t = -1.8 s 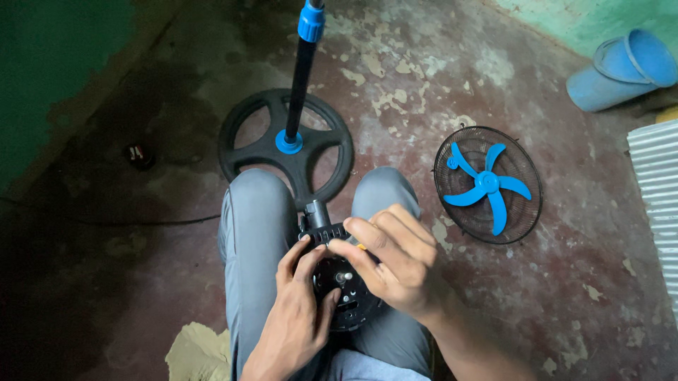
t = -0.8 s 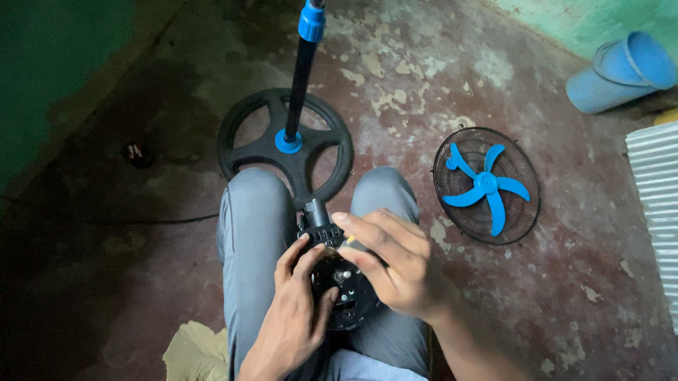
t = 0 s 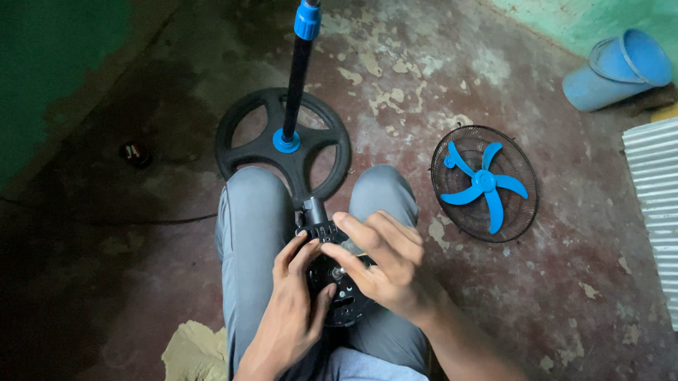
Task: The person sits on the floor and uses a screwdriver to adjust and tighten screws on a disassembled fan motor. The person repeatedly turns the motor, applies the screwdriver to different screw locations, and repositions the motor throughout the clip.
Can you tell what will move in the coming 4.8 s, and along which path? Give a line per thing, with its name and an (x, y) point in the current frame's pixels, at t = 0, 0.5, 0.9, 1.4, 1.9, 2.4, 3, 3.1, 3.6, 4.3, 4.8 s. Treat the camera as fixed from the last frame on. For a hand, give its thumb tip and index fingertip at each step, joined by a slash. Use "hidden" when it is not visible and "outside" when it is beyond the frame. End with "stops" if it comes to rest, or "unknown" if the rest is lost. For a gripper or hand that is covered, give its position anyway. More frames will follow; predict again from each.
yellow and gray screwdriver: (356, 252) (361, 245) (380, 236) (396, 287) (391, 286) (367, 301) (386, 285) (385, 285) (384, 285) (378, 292) (372, 293)
left hand: (332, 288)/(315, 242) (331, 288)/(315, 242) (333, 288)/(316, 242) (329, 287)/(309, 236) (330, 288)/(310, 237) (329, 286)/(308, 237) (316, 282)/(310, 239) stops
right hand: (329, 241)/(337, 208) (333, 243)/(351, 220) (365, 239)/(377, 211) (389, 292)/(395, 265) (382, 290)/(388, 262) (350, 299)/(355, 276) (369, 285)/(380, 259) (366, 287)/(375, 259) (366, 286)/(375, 260) (363, 291)/(367, 268) (345, 305)/(343, 281)

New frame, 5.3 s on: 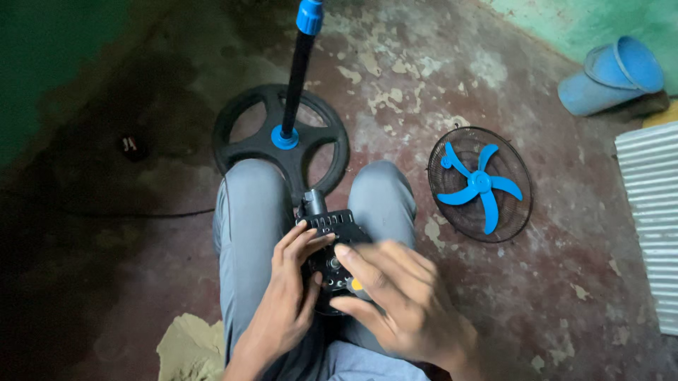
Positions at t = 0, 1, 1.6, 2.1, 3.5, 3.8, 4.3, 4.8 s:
yellow and gray screwdriver: (356, 285) (375, 278) (363, 278) (358, 279) (380, 269) (365, 274) (378, 276) (375, 282)
right hand: (344, 304)/(350, 251) (347, 287)/(345, 258) (360, 291)/(354, 253) (365, 291)/(355, 257) (360, 270)/(378, 234) (370, 280)/(359, 240) (352, 275)/(383, 248) (348, 292)/(381, 265)

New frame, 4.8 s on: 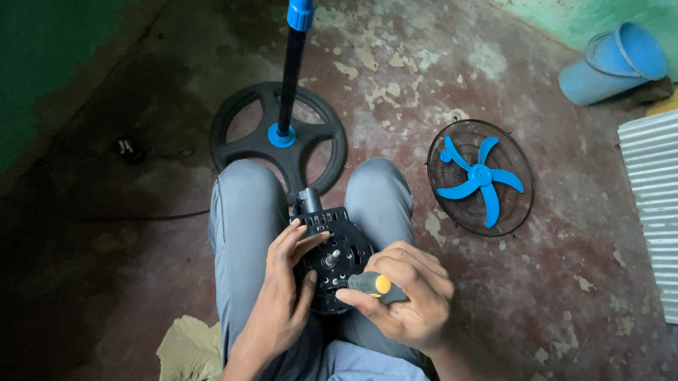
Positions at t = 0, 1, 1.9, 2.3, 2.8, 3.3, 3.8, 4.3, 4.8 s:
black fan motor: (331, 261) (333, 259) (330, 257) (333, 267) (333, 275) (333, 270) stops
yellow and gray screwdriver: (368, 283) (411, 239) (377, 267) (383, 281) (383, 287) (378, 282) (376, 262) (384, 264) (409, 236)
left hand: (311, 274)/(300, 226) (310, 286)/(286, 217) (346, 305)/(309, 237) (353, 325)/(307, 239) (345, 333)/(322, 242) (351, 323)/(323, 238) (348, 328)/(322, 238) (349, 324)/(322, 237) (352, 323)/(323, 230)
right hand: (340, 293)/(373, 266) (385, 236)/(384, 213) (359, 305)/(360, 220) (371, 305)/(364, 230) (371, 307)/(363, 236) (351, 309)/(362, 229) (359, 312)/(352, 225) (367, 315)/(360, 235) (384, 260)/(377, 217)

